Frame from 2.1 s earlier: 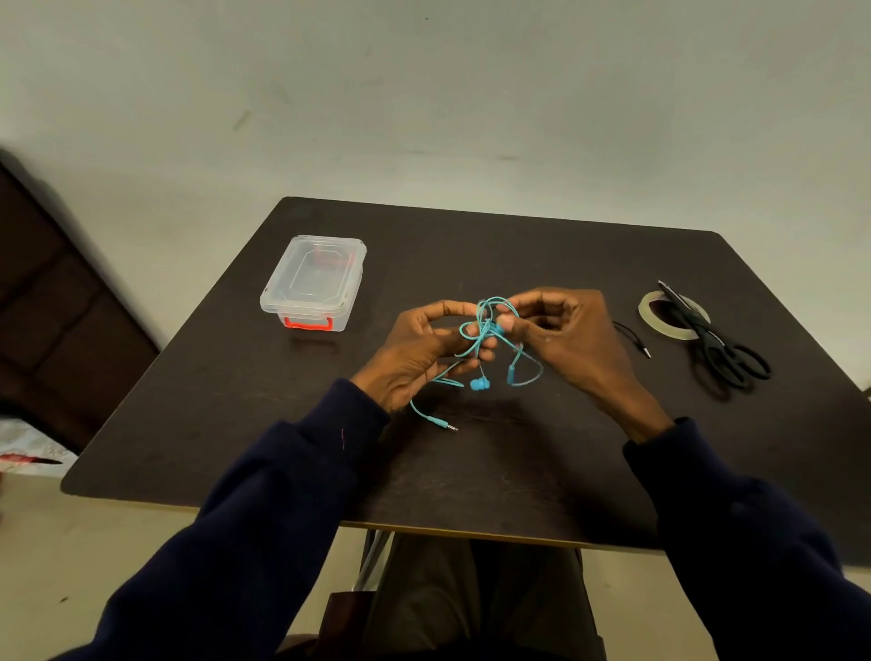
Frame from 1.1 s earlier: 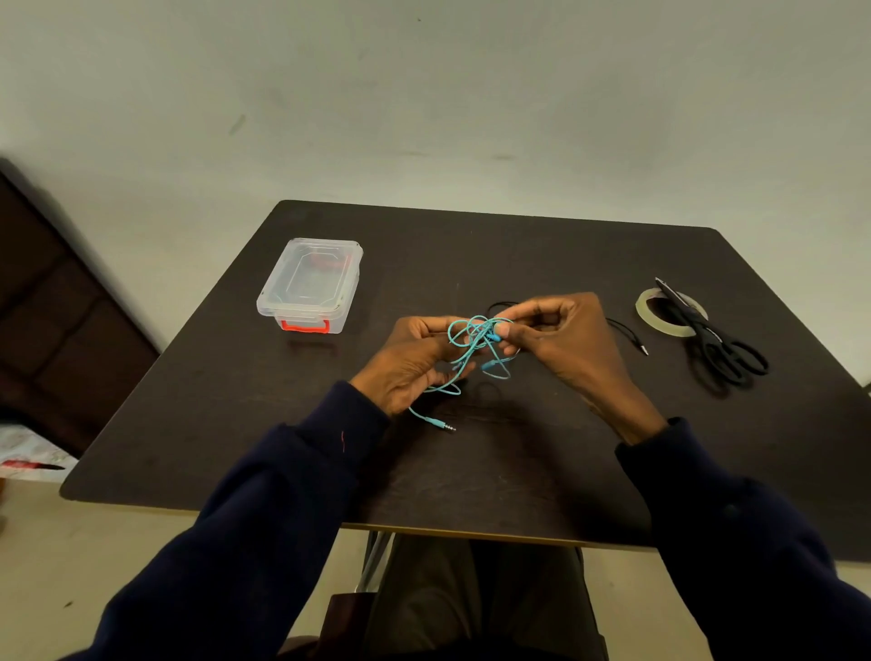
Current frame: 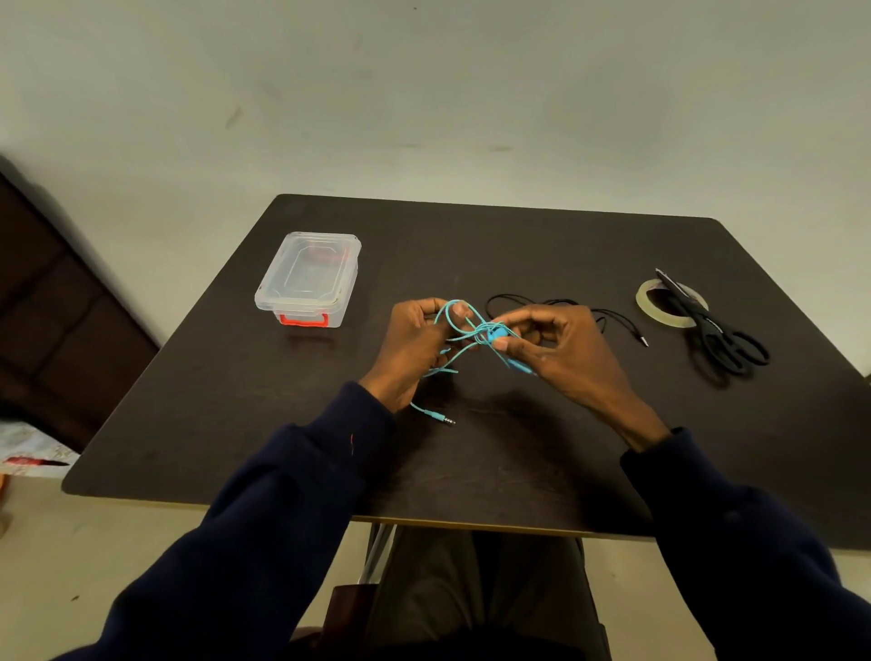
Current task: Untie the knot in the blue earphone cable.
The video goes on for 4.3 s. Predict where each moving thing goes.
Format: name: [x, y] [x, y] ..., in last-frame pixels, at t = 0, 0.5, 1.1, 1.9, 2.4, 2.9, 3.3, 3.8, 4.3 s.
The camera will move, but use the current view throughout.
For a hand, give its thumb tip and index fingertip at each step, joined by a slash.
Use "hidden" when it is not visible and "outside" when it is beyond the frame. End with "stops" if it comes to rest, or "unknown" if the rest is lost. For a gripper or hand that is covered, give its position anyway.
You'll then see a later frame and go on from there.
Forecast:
blue wired earphones: [485, 333] [493, 337] [496, 332] [488, 328] [487, 333] [488, 322] [484, 327] [476, 359] [467, 336]
left hand: [468, 310]/[473, 318] [477, 302]/[483, 323] [485, 336]/[491, 333] [489, 341]/[480, 327] [479, 348]/[473, 337] [463, 321]/[467, 333] [446, 324]/[445, 341] [458, 322]/[453, 324] [461, 323]/[459, 314]
right hand: [494, 342]/[492, 322] [496, 346]/[503, 333] [491, 347]/[495, 327] [516, 320]/[501, 314] [526, 302]/[519, 300] [561, 282]/[549, 283] [575, 288]/[566, 285] [526, 346]/[530, 365] [463, 343]/[479, 326]

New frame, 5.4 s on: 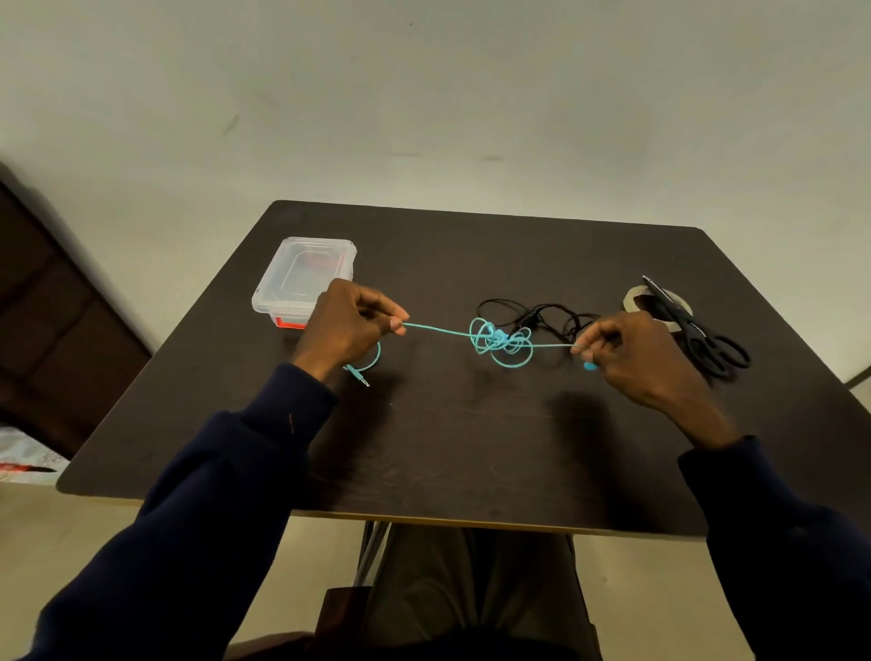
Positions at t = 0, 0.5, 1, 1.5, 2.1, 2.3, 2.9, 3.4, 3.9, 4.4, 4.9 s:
blue wired earphones: [495, 339] [497, 344] [496, 337] [492, 324] [510, 340] [507, 359] [524, 347] [516, 350] [499, 353] [488, 357] [490, 353]
left hand: [400, 320]/[401, 315] [443, 357]/[462, 324] [481, 328]/[487, 323] [427, 294]/[435, 292] [414, 293]/[420, 292] [444, 298]/[452, 299] [382, 284]/[387, 283] [409, 347]/[440, 317] [477, 340]/[475, 334] [474, 342]/[469, 332] [484, 342]/[481, 335]
right hand: [591, 350]/[575, 358] [551, 379]/[545, 363] [487, 342]/[497, 325] [551, 335]/[551, 328] [582, 360]/[582, 355] [560, 359]/[560, 356] [502, 349]/[504, 364] [488, 367]/[489, 343] [475, 381]/[488, 329] [498, 349]/[497, 336] [500, 333]/[501, 334]

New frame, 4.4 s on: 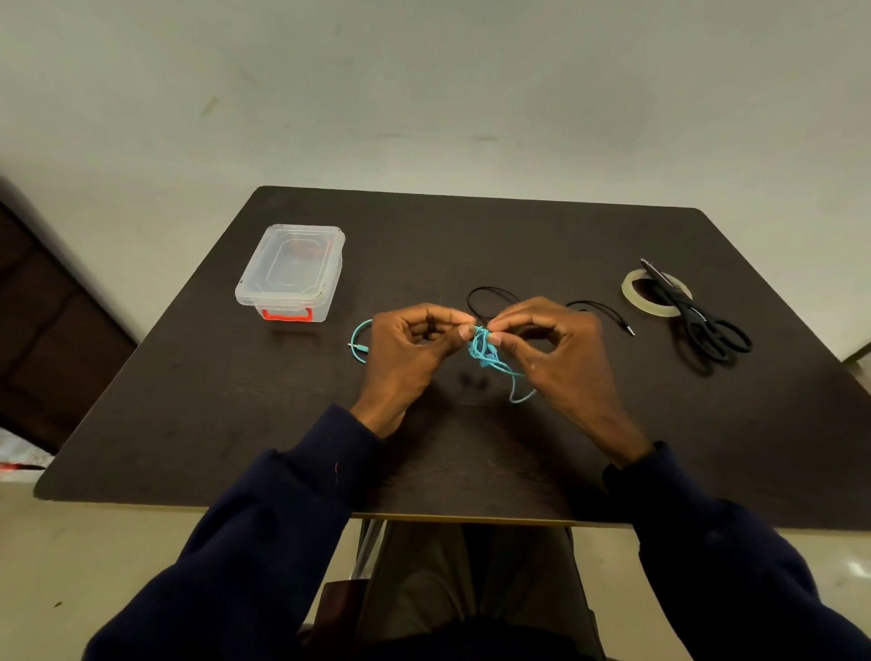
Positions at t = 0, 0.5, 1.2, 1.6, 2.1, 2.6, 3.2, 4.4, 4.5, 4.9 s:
blue wired earphones: [483, 346] [485, 342] [480, 350] [472, 358] [469, 339] [453, 338] [458, 347] [426, 324] [444, 332] [465, 337]
left hand: [469, 332]/[463, 321] [479, 331]/[476, 324] [477, 338]/[472, 329] [473, 338]/[469, 331] [456, 329]/[456, 325] [438, 328]/[437, 324] [438, 329]/[437, 328] [408, 309]/[407, 308] [420, 312]/[419, 312] [451, 318]/[446, 315]
right hand: [494, 338]/[492, 325] [496, 322]/[497, 322] [489, 327]/[488, 320] [480, 343]/[482, 326] [480, 333]/[486, 299] [549, 335]/[541, 310] [501, 322]/[495, 317] [569, 317]/[560, 308] [564, 348]/[545, 313] [457, 318]/[452, 303]

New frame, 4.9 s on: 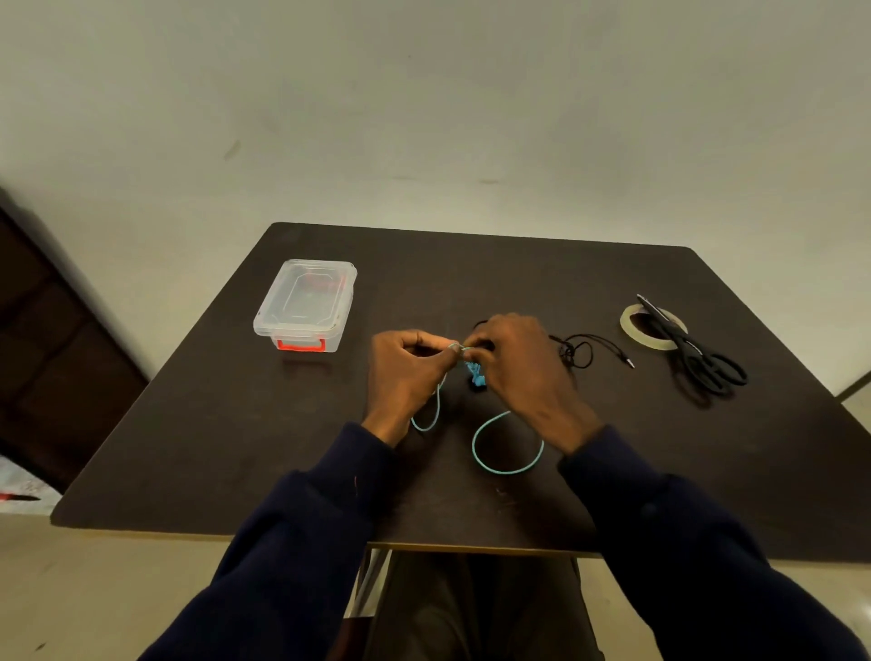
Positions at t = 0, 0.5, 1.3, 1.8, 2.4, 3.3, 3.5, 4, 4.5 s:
blue wired earphones: [472, 368] [458, 376] [454, 357] [469, 368] [466, 344] [479, 359] [490, 369] [457, 323] [473, 349]
left hand: [459, 349]/[455, 347] [434, 356]/[434, 356] [432, 346]/[427, 324] [483, 371]/[479, 345] [448, 345]/[457, 322] [461, 345]/[463, 317] [478, 352]/[478, 333] [420, 312]/[419, 326] [439, 342]/[460, 325]
right hand: [466, 350]/[460, 335] [531, 325]/[526, 329] [483, 367]/[479, 372] [496, 350]/[488, 347] [501, 370]/[490, 376] [515, 324]/[500, 327] [502, 319]/[491, 322] [526, 288]/[514, 292] [508, 296]/[499, 301]

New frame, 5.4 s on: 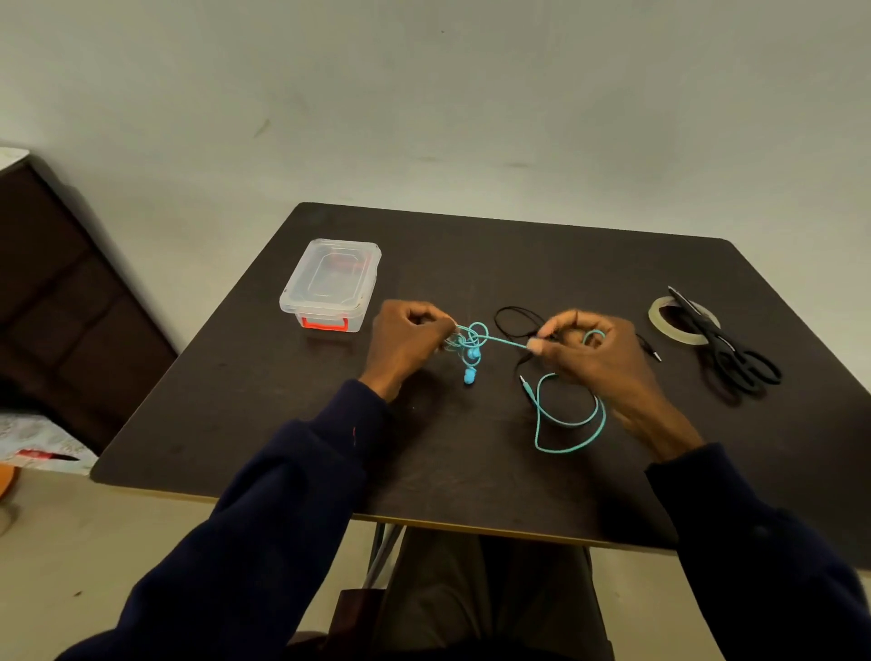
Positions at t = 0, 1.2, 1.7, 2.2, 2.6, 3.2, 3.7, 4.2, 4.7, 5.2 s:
blue wired earphones: [474, 341] [484, 351] [476, 330] [482, 348] [488, 348] [495, 346] [485, 345] [495, 338] [497, 341] [486, 338]
left hand: [448, 323]/[455, 327] [479, 339]/[477, 341] [463, 316]/[457, 316] [475, 334]/[479, 331] [474, 337]/[481, 333] [481, 336]/[484, 331] [469, 339]/[473, 333] [478, 339]/[483, 337] [488, 346]/[486, 336] [462, 331]/[457, 330]
right hand: [531, 341]/[544, 344] [505, 337]/[503, 331] [540, 323]/[533, 323] [491, 346]/[492, 319] [495, 331]/[494, 324] [512, 335]/[511, 329] [506, 348]/[504, 327] [492, 346]/[495, 334] [499, 354]/[495, 330] [528, 332]/[522, 327]

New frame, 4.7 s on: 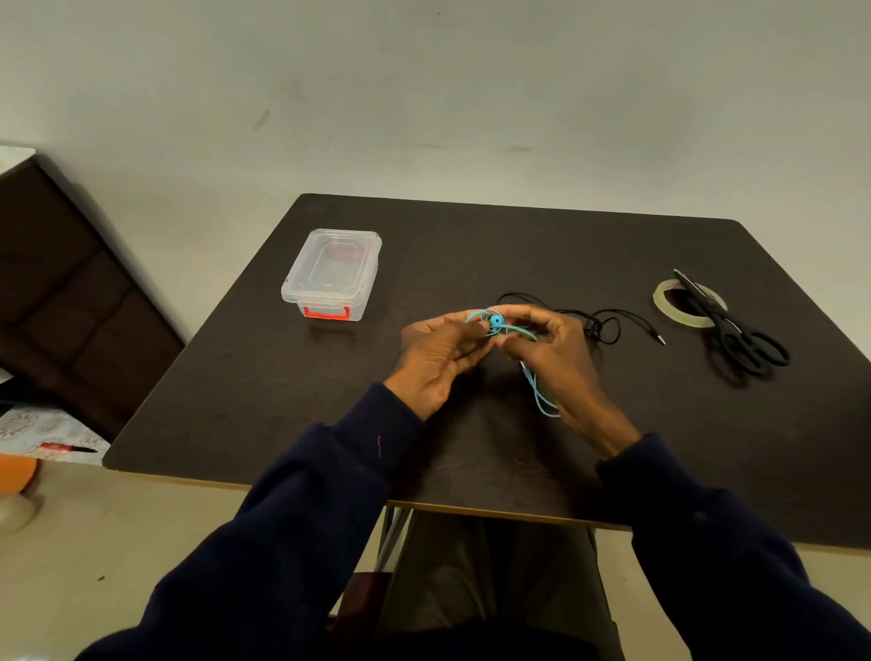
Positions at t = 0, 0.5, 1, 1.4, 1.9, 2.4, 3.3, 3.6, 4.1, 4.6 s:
blue wired earphones: [497, 326] [485, 323] [497, 329] [503, 331] [515, 345] [502, 345] [490, 331] [549, 311] [594, 352] [531, 331]
left hand: [487, 331]/[486, 322] [461, 317]/[457, 316] [483, 309]/[483, 311] [486, 318]/[493, 318] [464, 329]/[469, 331] [468, 343]/[478, 325] [464, 319]/[464, 309] [516, 309]/[520, 292] [549, 406]/[556, 387] [397, 370]/[404, 380]
right hand: [499, 339]/[494, 315] [527, 316]/[521, 311] [503, 344]/[510, 319] [527, 327]/[523, 334] [566, 299]/[562, 316] [523, 344]/[527, 322] [535, 313]/[521, 303] [590, 301]/[583, 290] [641, 350]/[639, 335] [558, 329]/[552, 316]

